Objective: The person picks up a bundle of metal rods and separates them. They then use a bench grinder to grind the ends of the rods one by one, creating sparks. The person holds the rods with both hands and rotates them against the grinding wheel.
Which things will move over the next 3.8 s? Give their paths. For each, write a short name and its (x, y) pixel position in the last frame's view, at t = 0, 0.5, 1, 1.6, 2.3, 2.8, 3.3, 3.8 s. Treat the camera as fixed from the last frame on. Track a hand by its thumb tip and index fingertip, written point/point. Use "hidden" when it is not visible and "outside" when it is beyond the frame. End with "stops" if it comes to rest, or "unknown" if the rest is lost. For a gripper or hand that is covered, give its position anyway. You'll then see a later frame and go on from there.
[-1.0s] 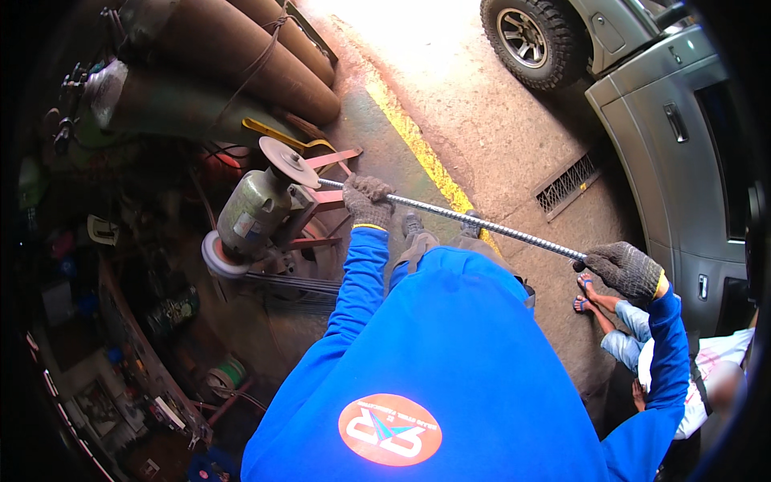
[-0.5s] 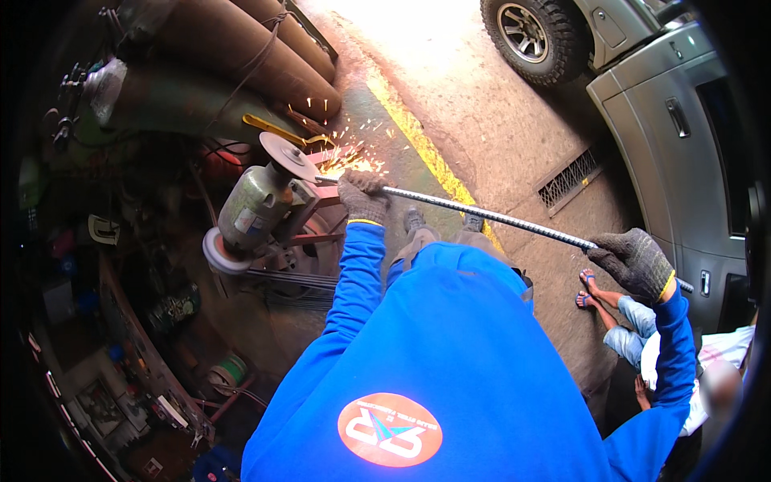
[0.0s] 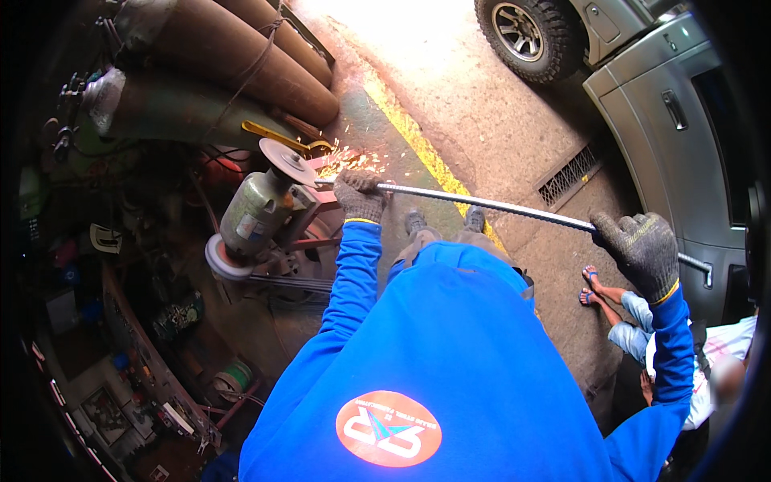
long ribbed steel rod: (488, 204) (486, 198) (513, 205) (472, 146) (438, 115) stops
left hand: (347, 168)/(347, 186) (352, 165)/(355, 185) (491, 169)/(503, 177) (422, 111)/(448, 128) (357, 132)/(385, 115) (344, 167)/(366, 144) (355, 174)/(367, 157) (353, 182)/(372, 157)
right hand: (608, 240)/(605, 223) (613, 215)/(615, 194) (547, 236)/(549, 229) (506, 174)/(505, 168) (496, 107)/(510, 110) (485, 80)/(507, 83) (481, 86)/(503, 87) (480, 86)/(502, 87)

